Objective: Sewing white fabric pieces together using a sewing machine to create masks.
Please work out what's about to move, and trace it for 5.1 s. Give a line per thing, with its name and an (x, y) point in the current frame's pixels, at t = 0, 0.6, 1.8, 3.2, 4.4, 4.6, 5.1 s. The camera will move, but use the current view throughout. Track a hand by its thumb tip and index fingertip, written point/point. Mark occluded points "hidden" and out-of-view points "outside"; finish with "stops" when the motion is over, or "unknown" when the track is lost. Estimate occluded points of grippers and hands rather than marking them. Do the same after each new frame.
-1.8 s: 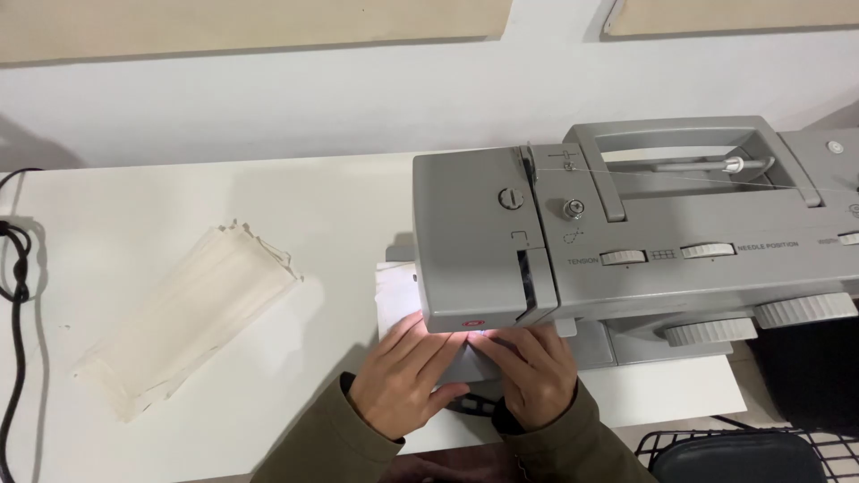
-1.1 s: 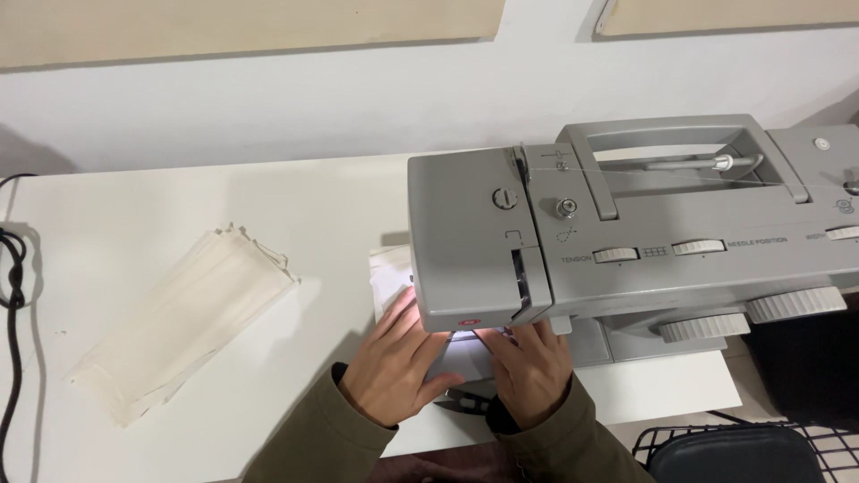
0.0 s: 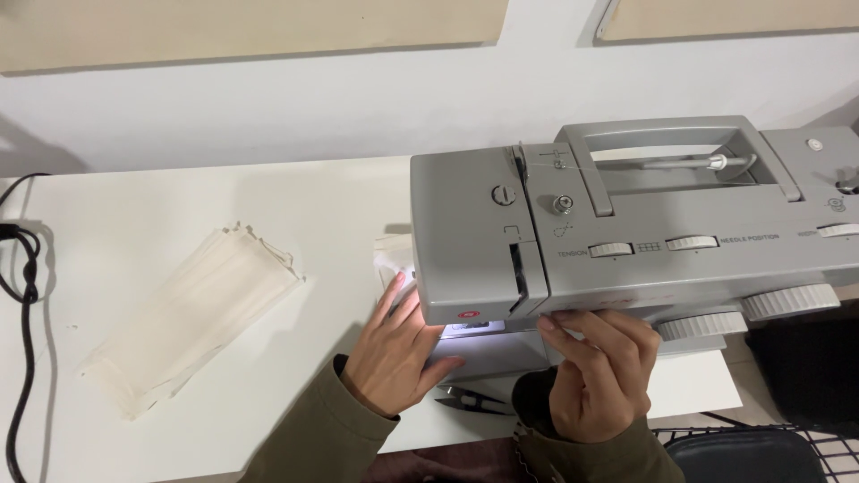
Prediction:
small folded white fabric piece: (395, 270) (394, 268) (431, 322) (373, 379) (358, 388) (366, 383) (366, 381)
black thread snips: (475, 401) (475, 401) (475, 401) (420, 343) (358, 461) (373, 445) (359, 433)
left hand: (461, 363)/(447, 320) (464, 365)/(445, 327) (484, 454)/(497, 376) (336, 376)/(319, 401) outside/(309, 461) outside/(311, 472) outside/(318, 477)
right hand: (580, 348)/(549, 322) (603, 355)/(586, 337) (536, 290)/(537, 268) (417, 359)/(441, 347) (378, 437)/(348, 399) (399, 430)/(364, 393) (364, 449)/(368, 418)

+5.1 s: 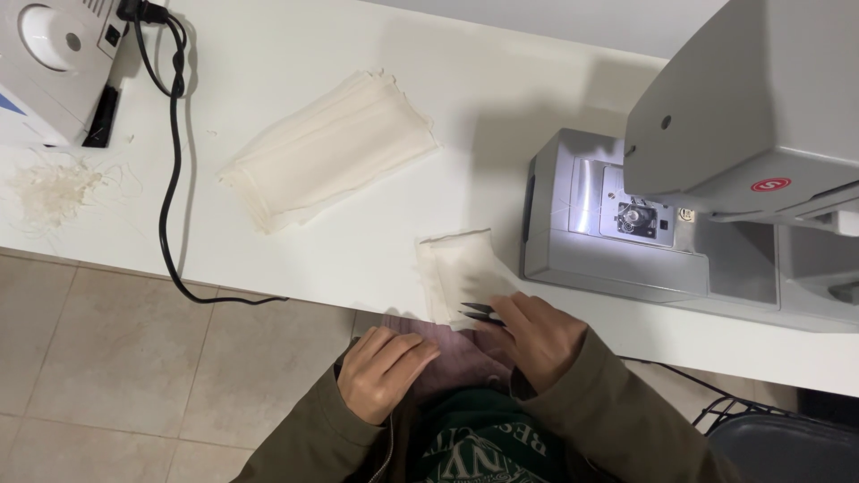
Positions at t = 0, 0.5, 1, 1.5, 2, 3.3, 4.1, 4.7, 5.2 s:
small folded white fabric piece: (464, 278) (464, 276) (458, 279) (459, 280) (456, 279) (437, 295) (454, 334) (488, 340) (504, 353)
black thread snips: (485, 314) (463, 295) (461, 329) (448, 330) (443, 331) (579, 352) (657, 351) stops
left hand: (429, 356)/(429, 345) (412, 342)/(421, 325) (428, 350)/(426, 339) (440, 361)/(442, 350) (436, 363)/(440, 352) (261, 231)/(229, 184) (424, 313)/(457, 304) (486, 366)/(488, 319) (506, 354)/(503, 341)
right hand: (483, 331)/(496, 303) (460, 308)/(478, 296) (473, 340)/(476, 318) (457, 343)/(465, 325) (453, 343)/(460, 325) (560, 353)/(564, 305) (512, 378)/(519, 298) (545, 362)/(535, 339) (533, 370)/(546, 305)

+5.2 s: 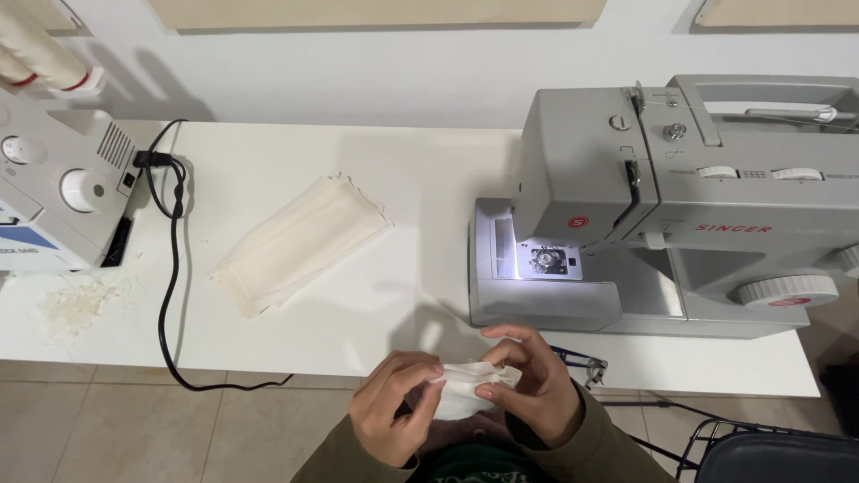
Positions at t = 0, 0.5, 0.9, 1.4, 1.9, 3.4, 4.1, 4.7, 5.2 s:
small folded white fabric piece: (468, 388) (484, 393) (461, 395) (470, 387) (468, 388) (466, 363) (474, 376) stops
left hand: (444, 377)/(433, 363) (448, 435)/(449, 424) (434, 383)/(437, 361) (462, 398)/(452, 388) (457, 378)/(459, 373) (473, 399)/(477, 371) (466, 386)/(454, 373) stops
right hand: (482, 394)/(486, 335) (499, 392)/(488, 336) (488, 405)/(489, 353) (482, 392)/(496, 359) (480, 394)/(483, 378) (489, 377)/(485, 355) (492, 381)/(487, 367) (494, 377)/(492, 369) (486, 386)/(492, 363)

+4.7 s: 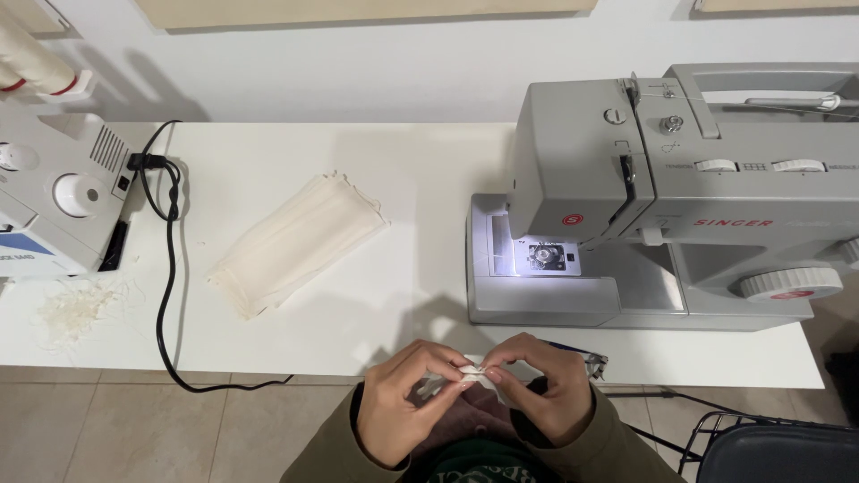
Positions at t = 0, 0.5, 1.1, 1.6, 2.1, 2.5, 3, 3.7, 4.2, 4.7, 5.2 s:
small folded white fabric piece: (474, 374) (478, 372) (506, 300) (507, 297) (503, 293) (502, 291) (487, 281) (487, 273) (491, 261) (478, 248) (481, 237)
left hand: (467, 385)/(453, 376) (467, 381)/(450, 379) (492, 280)/(485, 267) (480, 260)/(484, 243) (433, 217)/(441, 219) (413, 225)/(412, 197) (533, 326)/(537, 279) (534, 320)/(537, 274) (537, 303)/(536, 259) (534, 291)/(530, 250) (535, 288)/(533, 245)
right hand: (493, 376)/(492, 368) (486, 385)/(491, 361) (550, 293)/(554, 287) (549, 291)/(544, 276) (548, 297)/(540, 275) (546, 296)/(540, 272) (563, 294)/(552, 269) (560, 288)/(555, 268) (559, 269)/(555, 249) (557, 278)/(556, 266) (593, 238)/(583, 221)

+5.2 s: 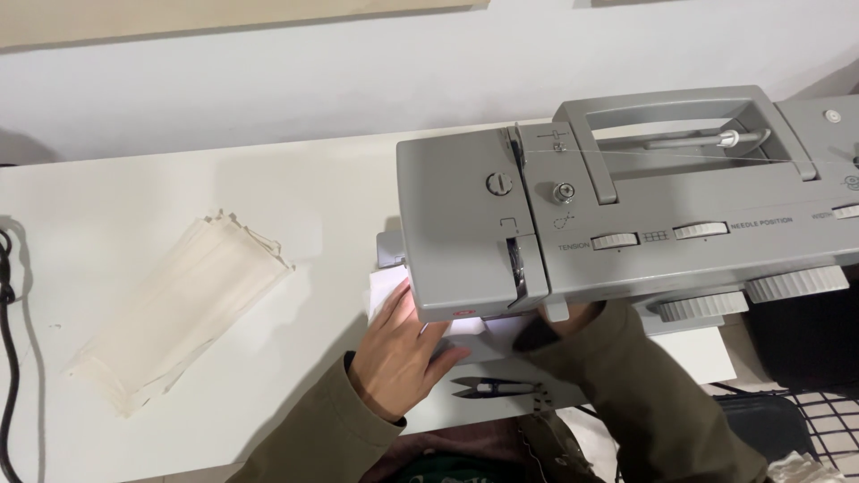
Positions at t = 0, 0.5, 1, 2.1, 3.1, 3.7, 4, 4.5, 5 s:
left hand: (466, 352)/(460, 304) (462, 356)/(457, 310) (464, 361)/(466, 311) (457, 369)/(467, 317) (458, 374)/(466, 326) (461, 374)/(469, 327) (461, 373)/(467, 327) (457, 398)/(458, 335) (458, 406)/(453, 334)
right hand: (526, 283)/(513, 268) (524, 281)/(517, 265) (524, 294)/(521, 275) (550, 328)/(547, 331) (581, 332)/(555, 326) (509, 363)/(480, 343) (513, 365)/(481, 342) stops

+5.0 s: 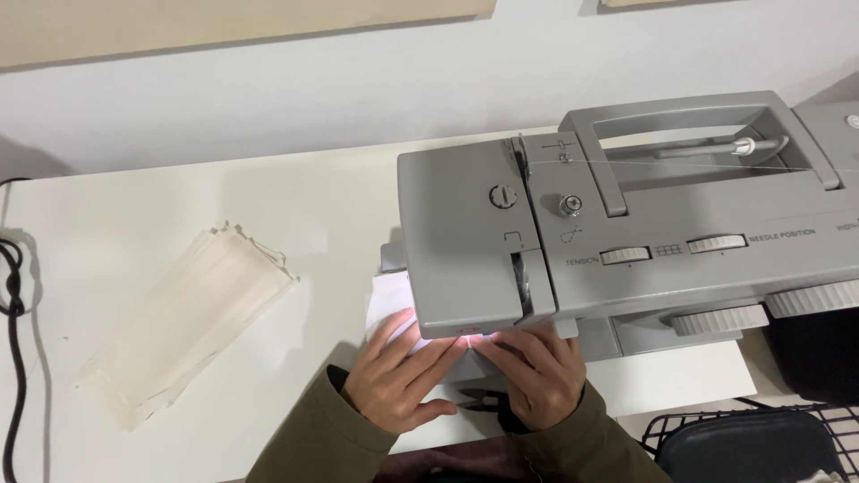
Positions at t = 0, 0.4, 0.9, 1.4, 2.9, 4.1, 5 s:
small folded white fabric piece: (400, 307) (397, 300) (379, 285) (378, 291) (376, 275) (388, 270) (402, 300)
left hand: (461, 409)/(456, 337) (457, 406)/(453, 335) (465, 405)/(450, 325) (471, 397)/(458, 328) (470, 392)/(452, 324) (459, 399)/(443, 320) (475, 450)/(454, 355)
right hand: (516, 362)/(482, 338) (513, 350)/(489, 328) (511, 351)/(499, 328) (517, 340)/(497, 308) (573, 346)/(562, 333) (576, 327)/(573, 289) (563, 309)/(558, 295)

